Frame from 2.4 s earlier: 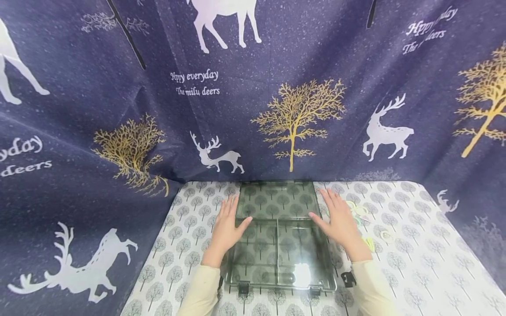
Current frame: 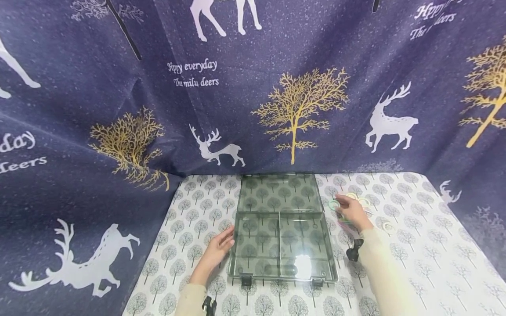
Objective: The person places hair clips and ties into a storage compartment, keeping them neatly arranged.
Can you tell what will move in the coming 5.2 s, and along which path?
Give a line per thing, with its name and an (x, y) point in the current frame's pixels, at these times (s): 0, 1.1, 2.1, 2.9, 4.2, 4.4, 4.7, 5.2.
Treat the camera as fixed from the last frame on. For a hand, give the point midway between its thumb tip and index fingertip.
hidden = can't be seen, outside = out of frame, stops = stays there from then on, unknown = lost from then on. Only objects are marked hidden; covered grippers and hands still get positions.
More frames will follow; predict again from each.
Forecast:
mint green hair tie: (334, 205) (331, 204) (332, 197) (322, 193) (291, 196) (284, 197) (276, 200) (260, 205)
right hand: (336, 202) (336, 202) (338, 196) (328, 192) (296, 196) (289, 197) (279, 200) (263, 204)

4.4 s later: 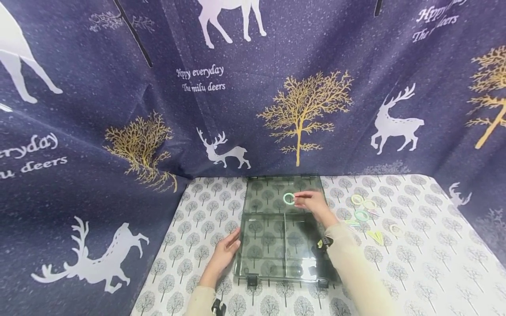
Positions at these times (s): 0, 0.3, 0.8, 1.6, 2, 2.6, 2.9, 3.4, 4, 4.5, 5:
mint green hair tie: (289, 198) (281, 201) (265, 206) (251, 216) (249, 220) (249, 222) stops
right hand: (294, 199) (284, 201) (268, 205) (254, 216) (254, 219) (252, 222) (253, 224) (253, 221) (261, 207) (298, 188) (334, 188)

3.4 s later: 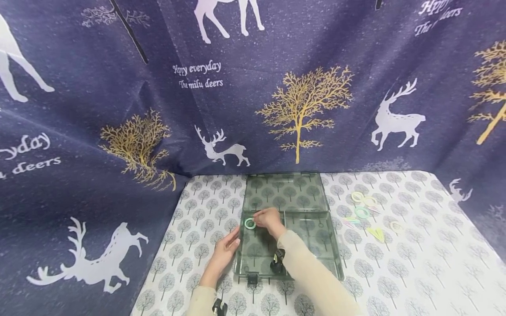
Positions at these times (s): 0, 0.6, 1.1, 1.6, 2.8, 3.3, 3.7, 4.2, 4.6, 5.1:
mint green hair tie: (362, 212) (362, 212) (362, 212) (362, 212) (362, 212) (359, 212) (358, 211) (356, 211) (351, 204) (336, 195)
right hand: (253, 219) (261, 205) (297, 185) (334, 185) (364, 209) (364, 213) (362, 213) (363, 210) (357, 203) (342, 194)

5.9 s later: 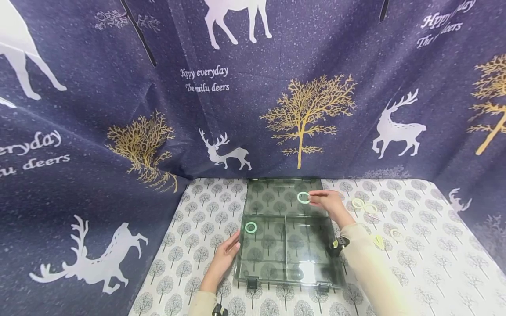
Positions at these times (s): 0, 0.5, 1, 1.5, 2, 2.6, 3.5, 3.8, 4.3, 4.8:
mint green hair tie: (304, 197) (282, 201) (263, 211) (256, 219) (255, 224) stops
right hand: (310, 196) (286, 200) (267, 209) (259, 219) (258, 223) (258, 226) (265, 216) (277, 204) (313, 186) (355, 185)

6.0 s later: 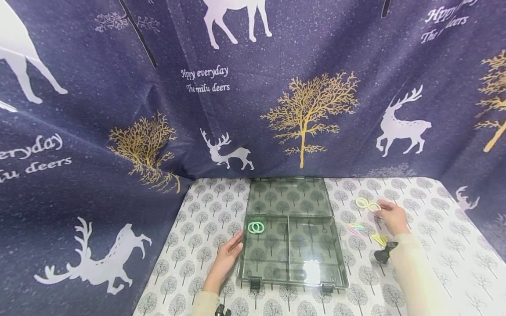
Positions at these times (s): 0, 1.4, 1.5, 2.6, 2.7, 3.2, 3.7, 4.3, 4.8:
pale yellow hair tie: (374, 207) (371, 201) (368, 199) (335, 189) (333, 189) (315, 193) (289, 203) (268, 216) (262, 224)
right hand: (378, 209) (377, 201) (374, 199) (342, 188) (339, 188) (319, 193) (294, 202) (272, 216) (265, 222)

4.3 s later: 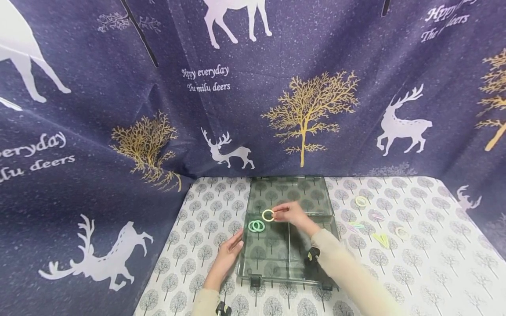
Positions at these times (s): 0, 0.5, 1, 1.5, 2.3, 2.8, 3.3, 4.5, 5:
pale yellow hair tie: (268, 215) (263, 222) stops
right hand: (272, 215) (266, 221) (265, 224) (265, 224) (270, 215) (299, 196) (332, 184) (365, 196) (362, 201)

